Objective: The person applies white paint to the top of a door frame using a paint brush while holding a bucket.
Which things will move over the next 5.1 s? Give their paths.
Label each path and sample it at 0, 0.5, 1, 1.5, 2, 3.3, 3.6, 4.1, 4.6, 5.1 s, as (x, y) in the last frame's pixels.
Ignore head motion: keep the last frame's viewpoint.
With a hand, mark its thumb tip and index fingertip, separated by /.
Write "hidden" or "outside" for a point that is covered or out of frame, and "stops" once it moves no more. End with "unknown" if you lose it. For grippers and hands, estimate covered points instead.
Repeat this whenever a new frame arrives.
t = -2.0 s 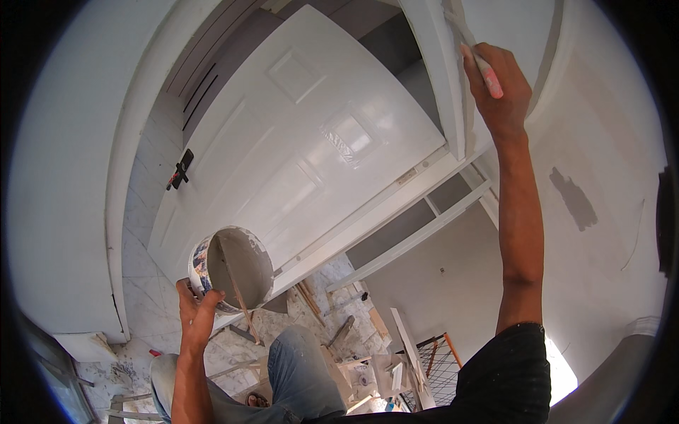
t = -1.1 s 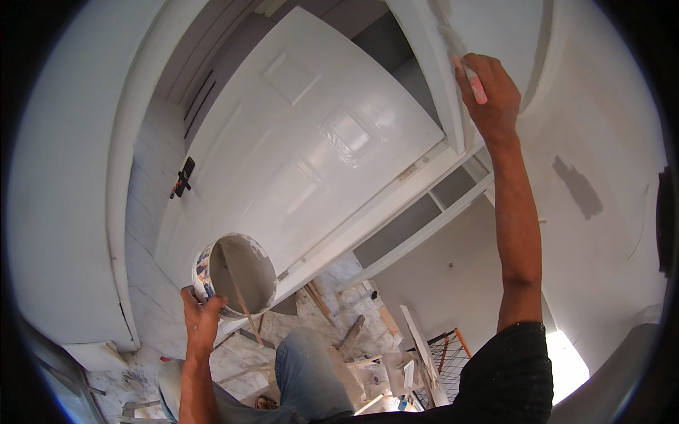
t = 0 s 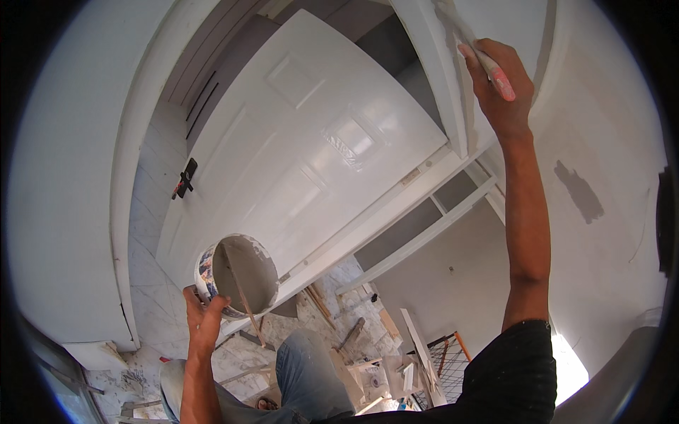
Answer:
paint brush with red-tipped handle: (480, 53) (478, 48) (481, 39) (468, 29) (466, 33) (468, 72) (466, 83) (470, 101) (474, 101) (477, 106)
right hand: (463, 51)/(477, 45) (464, 47)/(475, 39) (462, 33)/(472, 24) (456, 28)/(464, 18) (455, 37)/(463, 25) (466, 81)/(468, 65) (466, 90)/(470, 76) (469, 106)/(475, 94) stops

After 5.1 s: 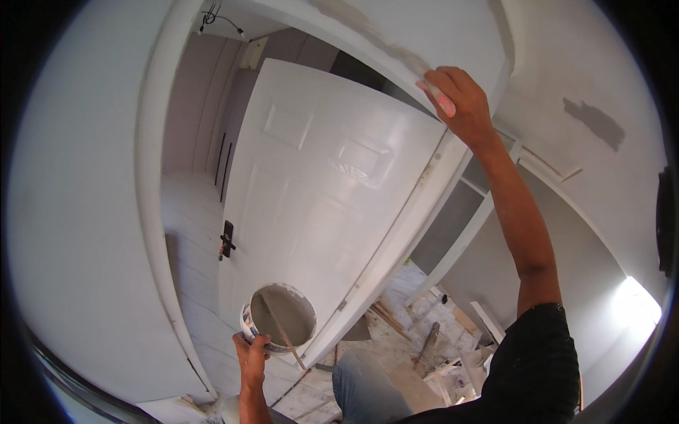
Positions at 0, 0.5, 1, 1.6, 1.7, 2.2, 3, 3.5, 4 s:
paint brush with red-tipped handle: (432, 89) (440, 43) (441, 50) outside outside outside outside outside hidden
right hand: (425, 87)/(426, 75) (420, 46)/(427, 38) (433, 52)/(439, 46) outside outside outside outside outside outside

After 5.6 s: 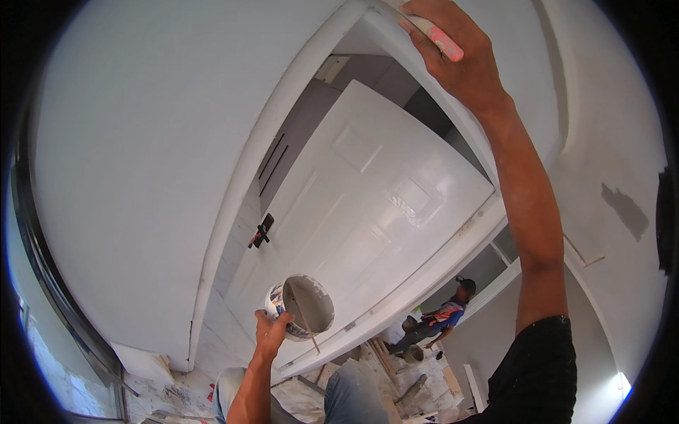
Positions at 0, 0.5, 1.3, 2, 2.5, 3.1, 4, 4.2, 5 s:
paint brush with red-tipped handle: (418, 22) (397, 23) (399, 23) (399, 25) (400, 24) (391, 26) (412, 41) (407, 36) (411, 42)
right hand: (405, 21)/(405, 15) (394, 29)/(387, 15) (402, 31)/(390, 14) (407, 34)/(386, 12) (411, 41)/(387, 11) (401, 40)/(377, 13) (419, 53)/(398, 28) (420, 50)/(399, 25) (426, 56)/(405, 32)

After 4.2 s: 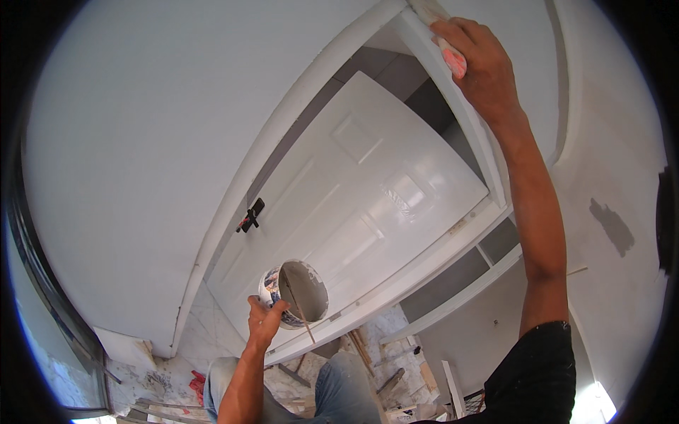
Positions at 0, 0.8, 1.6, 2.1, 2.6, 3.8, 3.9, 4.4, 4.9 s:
paint brush with red-tipped handle: (439, 37) (441, 44) (444, 52) (454, 64) (467, 79) (465, 82) (472, 88) (482, 87) (481, 40)
right hand: (448, 53)/(434, 26) (451, 58)/(438, 34) (455, 65)/(444, 43) (462, 76)/(452, 54) (470, 86)/(462, 67) (468, 90)/(462, 71) (472, 94)/(467, 75) (476, 85)/(475, 73) (468, 46)/(474, 37)

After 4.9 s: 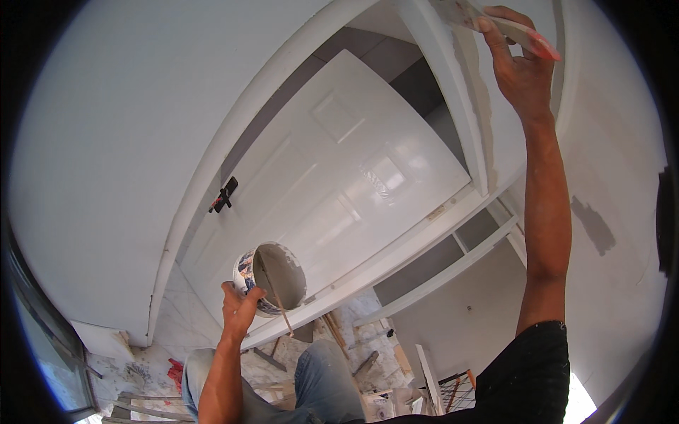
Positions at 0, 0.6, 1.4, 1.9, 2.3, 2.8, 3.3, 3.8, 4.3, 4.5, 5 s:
paint brush with red-tipped handle: (496, 24) (484, 30) (476, 39) (473, 35) (472, 51) (477, 68) (475, 63) (474, 78) (481, 106) (498, 126) (512, 161)
left hand: (260, 290)/(242, 289) (260, 290)/(241, 290) (260, 290)/(241, 289) (261, 290)/(242, 289) (259, 290)/(241, 289) (259, 289)/(241, 290) (259, 290)/(241, 290) (256, 290)/(239, 291) (254, 290)/(236, 287) (254, 288)/(235, 288) (242, 291)/(224, 290)
right hand: (481, 28)/(490, 20) (472, 33)/(477, 22) (466, 40)/(467, 29) (466, 39)/(466, 26) (472, 56)/(470, 42) (478, 71)/(475, 62) (481, 70)/(473, 51) (479, 83)/(473, 64) (484, 114)/(481, 94) (495, 128)/(497, 114) (503, 157)/(509, 150)

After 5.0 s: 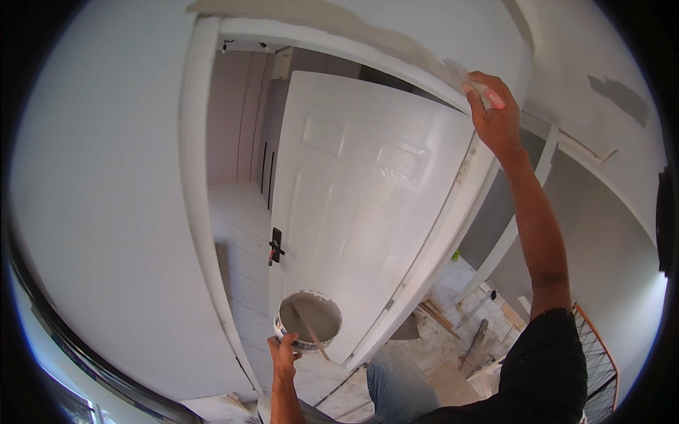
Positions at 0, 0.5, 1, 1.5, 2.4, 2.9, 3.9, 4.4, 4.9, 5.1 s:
small white paint bucket: (308, 321) (295, 331) (291, 331) (280, 337) (263, 376) (250, 368) (257, 405) (261, 422) outside outside
paint brush with red-tipped handle: (476, 87) (430, 72) (406, 240) (324, 305) (297, 331) (291, 330) (302, 362) (304, 377) (277, 275) (275, 184)
left hand: (292, 335)/(282, 337) (280, 343)/(278, 344) (279, 355)/(273, 352) (278, 370)/(261, 362) (275, 413)/(255, 407) (258, 411)/(250, 405) outside outside outside outside
right hand: (464, 90)/(465, 77) (426, 76)/(431, 64) (404, 241)/(401, 235) (323, 306)/(322, 303) (297, 327)/(293, 329) (304, 316)/(297, 323) (308, 350)/(301, 356) (310, 364)/(302, 369) (287, 285)/(279, 272) (258, 191)/(280, 170)

